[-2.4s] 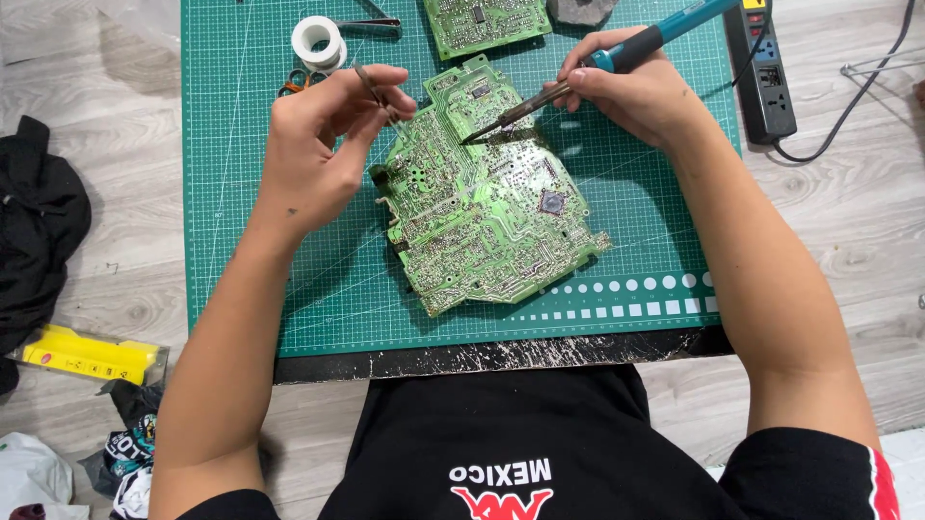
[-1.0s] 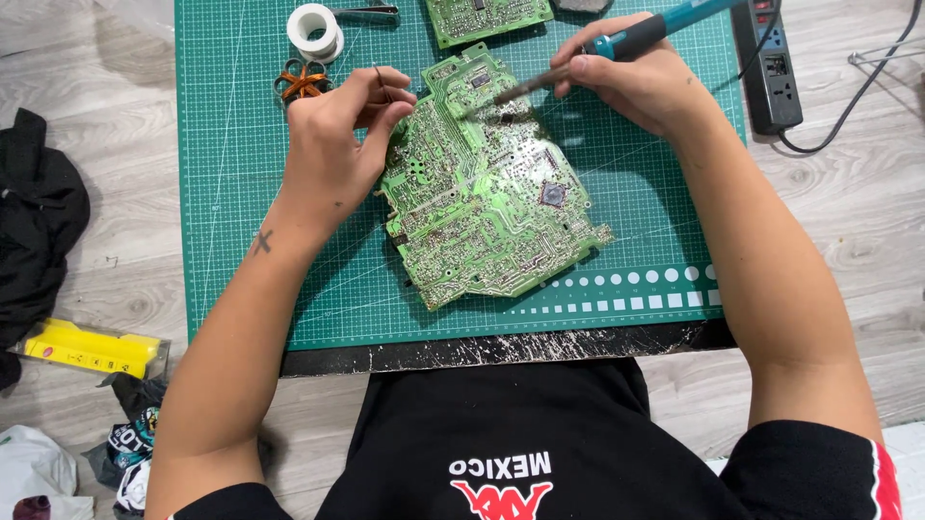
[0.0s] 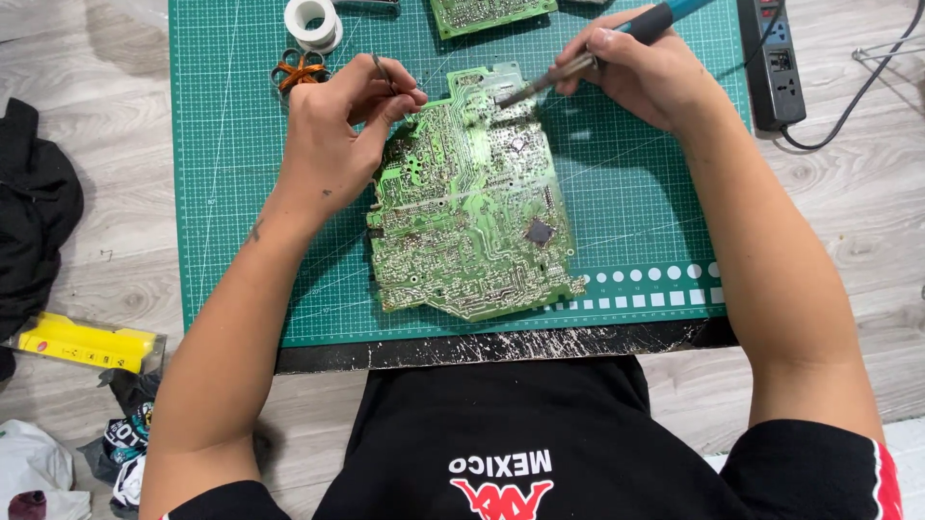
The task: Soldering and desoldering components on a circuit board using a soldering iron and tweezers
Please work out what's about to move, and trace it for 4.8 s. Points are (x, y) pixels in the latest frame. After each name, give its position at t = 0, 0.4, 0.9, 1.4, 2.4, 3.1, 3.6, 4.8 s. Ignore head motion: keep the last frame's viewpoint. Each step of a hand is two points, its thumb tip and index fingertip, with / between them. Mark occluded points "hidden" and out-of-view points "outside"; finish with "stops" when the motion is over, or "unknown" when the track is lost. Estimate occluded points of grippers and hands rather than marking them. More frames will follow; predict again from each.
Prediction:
metal tweezers: (387, 78) (381, 76) (371, 75) (382, 80) (413, 111) stops
left hand: (410, 97)/(407, 93) (410, 90)/(406, 84) (404, 88)/(396, 84) (416, 95)/(406, 91) (444, 135)/(441, 126) stops
right hand: (590, 44)/(563, 66) (588, 48)/(563, 63) (589, 49)/(563, 68) (588, 64)/(562, 76) stops

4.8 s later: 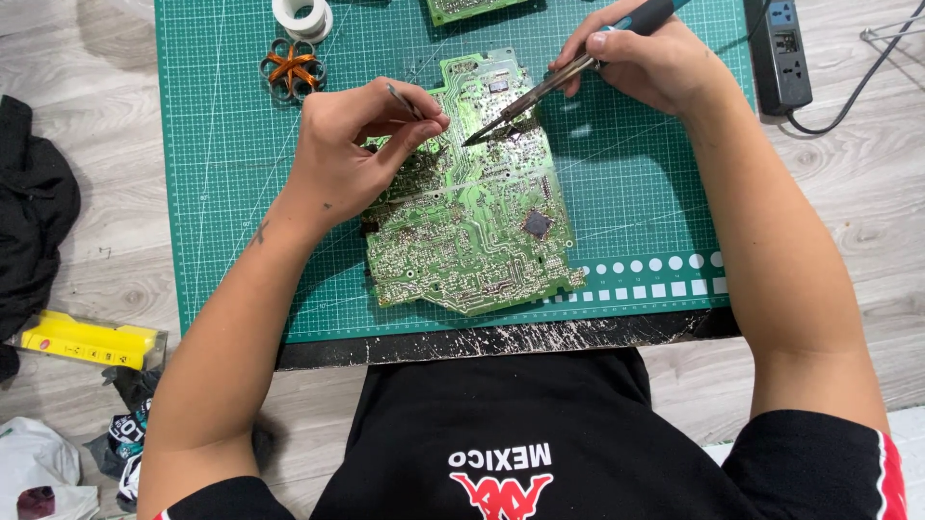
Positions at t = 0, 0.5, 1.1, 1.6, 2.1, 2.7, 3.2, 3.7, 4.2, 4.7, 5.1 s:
metal tweezers: (406, 103) (429, 109) (427, 96) (433, 97) (443, 95) (446, 92) (445, 101) (427, 93) (425, 96) (380, 84) (388, 107)
left hand: (439, 126)/(437, 116) (456, 131)/(449, 113) (453, 117)/(445, 109) (456, 117)/(452, 101) (461, 119)/(456, 106) (464, 114)/(454, 114) (462, 126)/(454, 114) (455, 122)/(449, 108) (451, 121)/(444, 110) (414, 120)/(409, 108) (402, 138)/(417, 123)

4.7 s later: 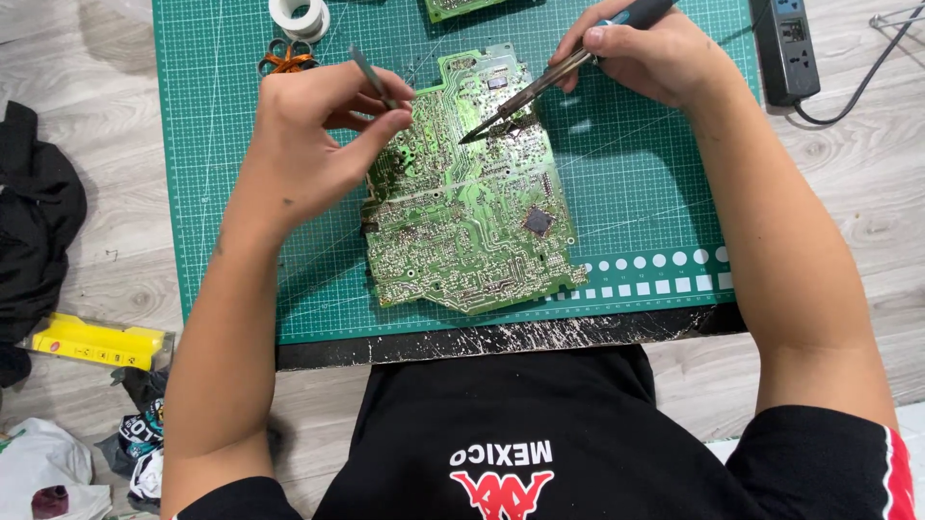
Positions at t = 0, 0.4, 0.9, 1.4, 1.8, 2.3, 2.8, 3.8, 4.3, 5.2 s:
metal tweezers: (376, 82) (385, 105) (385, 123) (376, 121) (386, 126) (397, 120) (383, 123) (393, 110) (362, 88) (363, 86)
left hand: (411, 118)/(405, 106) (399, 136)/(414, 120) (373, 142)/(409, 146) (380, 142)/(407, 148) (387, 144)/(410, 154) (406, 140)/(405, 149) (416, 155)/(407, 144) (418, 139)/(388, 136) (396, 110)/(389, 111) (396, 109)/(372, 110)

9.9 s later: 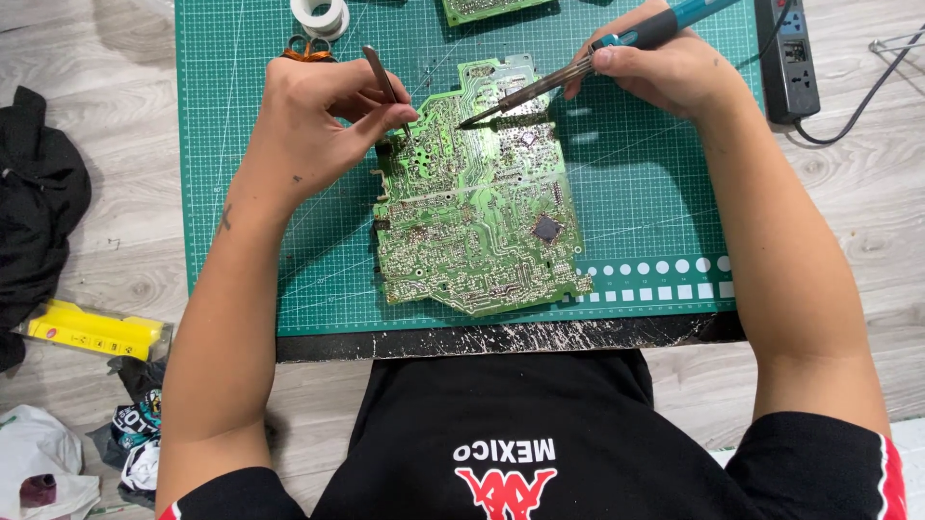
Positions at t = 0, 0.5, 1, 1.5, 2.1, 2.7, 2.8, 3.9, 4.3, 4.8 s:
teal-handled soldering iron: (614, 45) (615, 44) (616, 47) (616, 46) (616, 44) (613, 46) (612, 46) (633, 28) (634, 18) (637, 14)
metal tweezers: (384, 84) (387, 84) (384, 86) (387, 85) (392, 73) (406, 79) (403, 78) (415, 98) (419, 106) (419, 106)
left hand: (420, 113)/(404, 107) (420, 115)/(403, 109) (418, 114)/(402, 109) (420, 116)/(402, 110) (419, 99)/(416, 82) (425, 108)/(417, 95) (428, 109)/(418, 86) (417, 89)/outside (433, 99)/(454, 40) (431, 110)/(460, 53)
right hand: (591, 63)/(569, 77) (593, 63)/(570, 79) (592, 64)/(572, 78) (592, 64)/(571, 78) (592, 63)/(571, 75) (593, 68)/(559, 66) (593, 68)/(558, 62) (596, 58)/(570, 35) (598, 42)/(571, 26) (600, 30)/(572, 23)

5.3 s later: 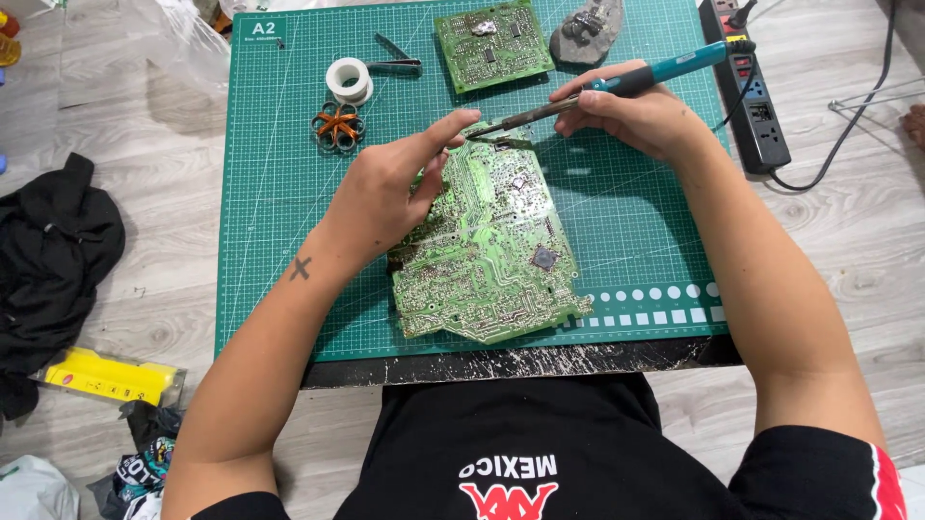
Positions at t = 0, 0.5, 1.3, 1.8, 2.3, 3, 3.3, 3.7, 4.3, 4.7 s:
teal-handled soldering iron: (603, 90) (597, 94) (607, 95) (604, 105) (612, 97) (602, 108) (602, 104) (600, 92) (592, 105) (599, 104)
left hand: (442, 164)/(467, 113) (441, 167)/(467, 116) (454, 180)/(470, 148) (461, 191)/(485, 168) (457, 168)/(459, 142) stops
right hand: (575, 106)/(550, 100) (573, 110)/(549, 105) (572, 118)/(549, 115) (580, 119)/(557, 128) (584, 100)/(555, 120) (584, 97)/(558, 122) (585, 92)/(571, 112) (581, 96)/(581, 103) (600, 81)/(557, 111) (606, 63)/(571, 99)

